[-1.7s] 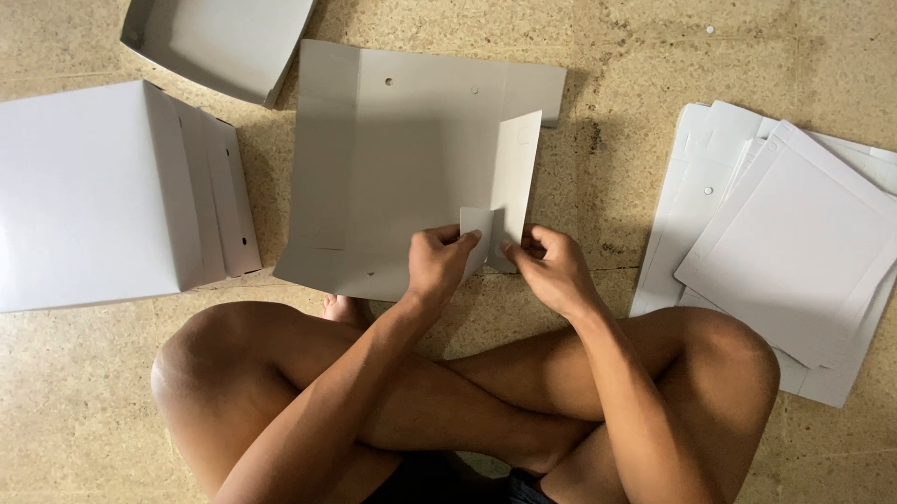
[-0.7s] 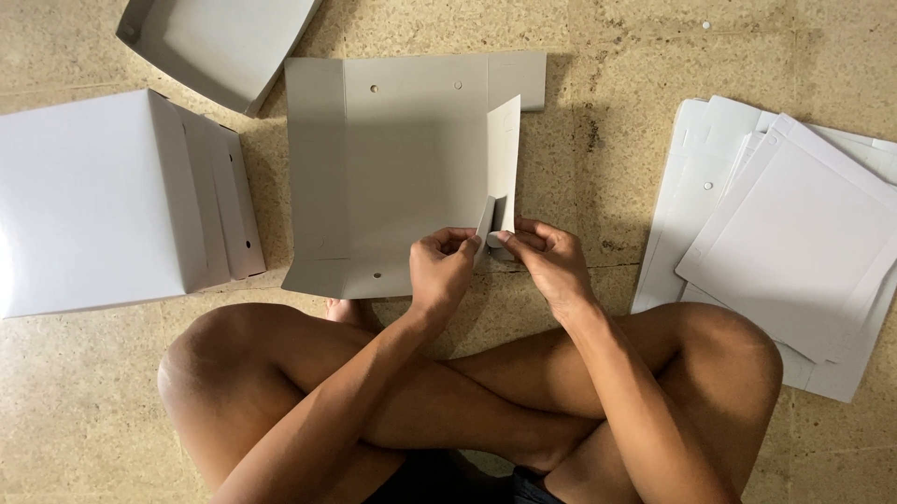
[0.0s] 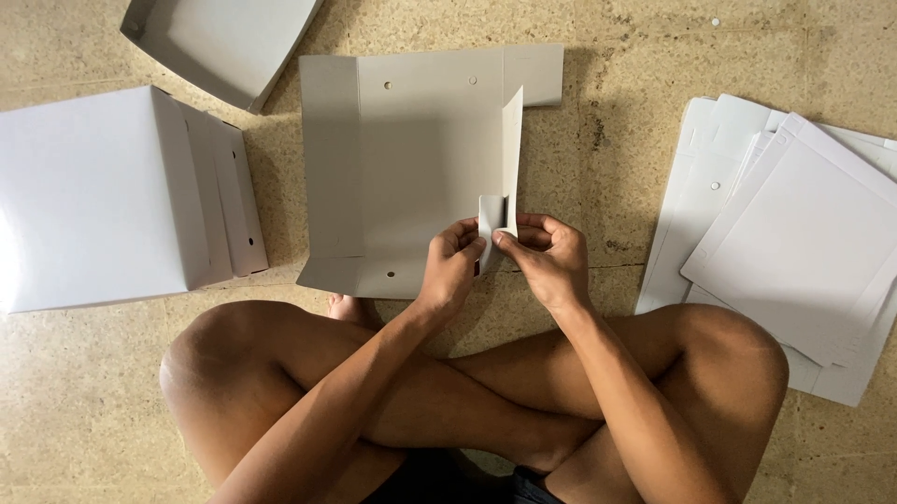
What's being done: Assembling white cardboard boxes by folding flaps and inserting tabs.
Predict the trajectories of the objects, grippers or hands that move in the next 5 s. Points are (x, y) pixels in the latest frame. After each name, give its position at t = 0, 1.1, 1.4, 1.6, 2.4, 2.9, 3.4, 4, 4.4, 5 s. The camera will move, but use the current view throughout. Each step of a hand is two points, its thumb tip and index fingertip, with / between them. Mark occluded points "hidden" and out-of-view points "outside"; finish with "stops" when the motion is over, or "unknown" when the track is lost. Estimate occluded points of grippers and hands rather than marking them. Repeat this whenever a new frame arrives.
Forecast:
left hand: (479, 239)/(490, 225) (474, 231)/(487, 243) (474, 231)/(488, 244) (476, 233)/(491, 243) (481, 233)/(487, 254) (485, 231)/(489, 225) (484, 226)/(493, 220) (477, 241)/(484, 216) (486, 240)/(491, 226) (498, 238)/(500, 235)
right hand: (489, 236)/(507, 218) (492, 241)/(507, 222) (506, 230)/(510, 223) (503, 232)/(508, 225) (497, 235)/(505, 228) (505, 233)/(513, 221) (502, 229)/(510, 215) (502, 236)/(512, 216) (503, 231)/(517, 214) (511, 222)/(525, 214)

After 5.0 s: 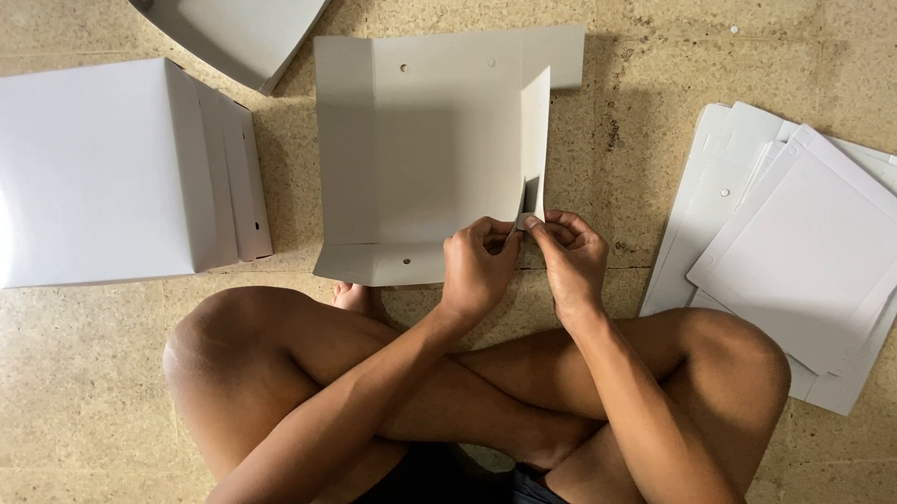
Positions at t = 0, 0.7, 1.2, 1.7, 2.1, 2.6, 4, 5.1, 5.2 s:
white cardboard box blank with grey inside: (447, 168) (426, 180) (421, 185) (425, 184) (496, 142) (457, 156) (505, 223) (486, 252) (482, 250)
left hand: (514, 237)/(516, 234) (521, 254)/(532, 228) (501, 237)/(512, 211) (520, 218)/(510, 201) (508, 251)/(530, 232) (491, 253)/(544, 221) (467, 149)/(475, 75) (427, 163)/(454, 156) (450, 173)/(490, 138)
right hand: (527, 222)/(541, 214) (518, 220)/(526, 209) (521, 222)/(519, 219) (502, 260)/(497, 252) (656, 158)/(652, 166) (623, 190)/(623, 170) (629, 173)/(635, 145) (603, 194)/(599, 179) (598, 194)/(597, 181)

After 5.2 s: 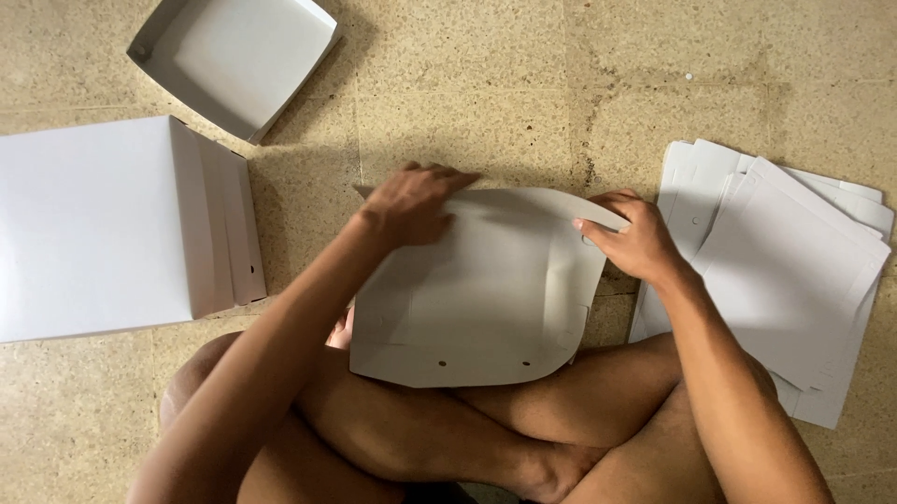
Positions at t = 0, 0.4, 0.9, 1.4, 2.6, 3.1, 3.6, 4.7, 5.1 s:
white cardboard box blank with grey inside: (476, 284) (470, 274) (447, 265) (449, 259) (449, 257) (443, 258) (440, 259) (446, 256) (447, 256)
left hand: (445, 212)/(481, 180) (505, 184)/(538, 184) (532, 223)/(529, 227) (522, 236)/(519, 212) (527, 234)/(529, 228) (526, 229)/(528, 232) (523, 230)/(532, 241) stops
right hand: (582, 230)/(581, 218) (543, 253)/(548, 198) (530, 267)/(538, 218) (553, 231)/(552, 234) (542, 225)/(541, 232) stops

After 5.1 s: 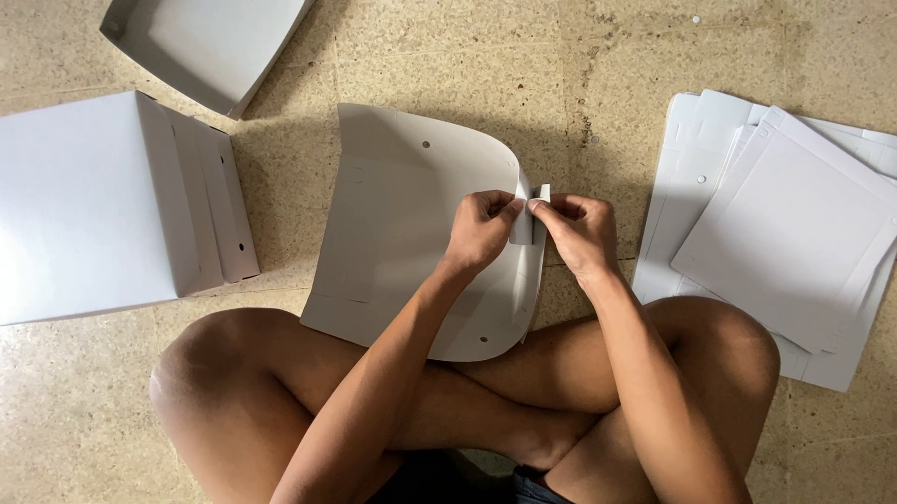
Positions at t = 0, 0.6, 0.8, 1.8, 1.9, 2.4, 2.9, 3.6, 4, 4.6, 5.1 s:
white cardboard box blank with grey inside: (430, 238) (433, 235) (433, 233) (436, 230) (436, 230) (445, 232) (462, 267) (465, 247) (449, 244) (446, 254) (458, 172)
left hand: (516, 206)/(522, 215) (524, 207)/(523, 206) (522, 210)/(525, 198) (535, 192)/(529, 179) (529, 191)/(528, 178) (512, 181)/(516, 143) (429, 157)/(435, 166) (409, 169)/(413, 147) (409, 129)/(431, 111) (490, 217)/(483, 180) (519, 276)/(520, 256)
right hand: (531, 205)/(531, 209) (535, 199)/(539, 201) (537, 195)/(539, 198) (543, 199)/(543, 185) (535, 203)/(539, 183) (546, 205)/(555, 154) (541, 215)/(527, 197) (484, 148)/(475, 110) (490, 153)/(472, 131) (523, 186)/(529, 163) (521, 239)/(532, 231)

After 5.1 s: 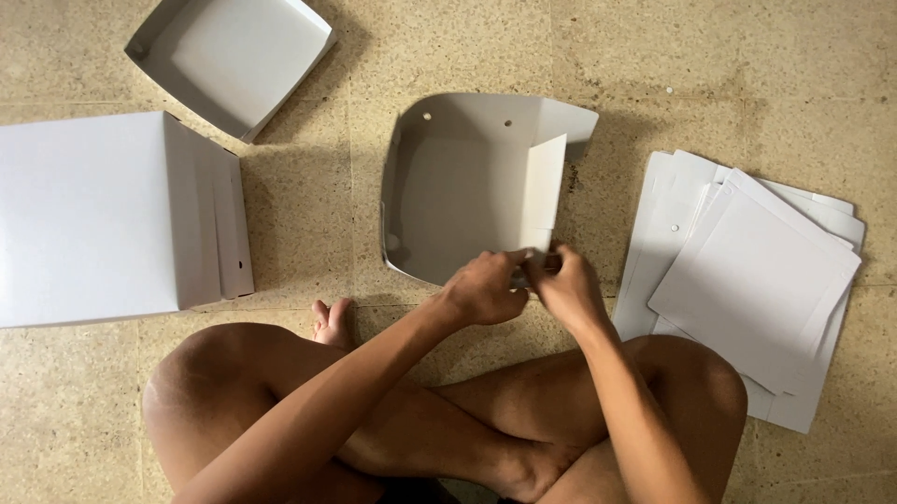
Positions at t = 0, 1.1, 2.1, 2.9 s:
white cardboard box blank with grey inside: (474, 196) (453, 209) (443, 202) (437, 206)
left hand: (524, 292)/(524, 276) (491, 282)/(493, 276) (498, 272)/(498, 267) (495, 273)/(496, 263)
right hand: (527, 260)/(536, 255) (524, 274)/(520, 279) (515, 278)/(522, 270) (500, 274)/(508, 261)

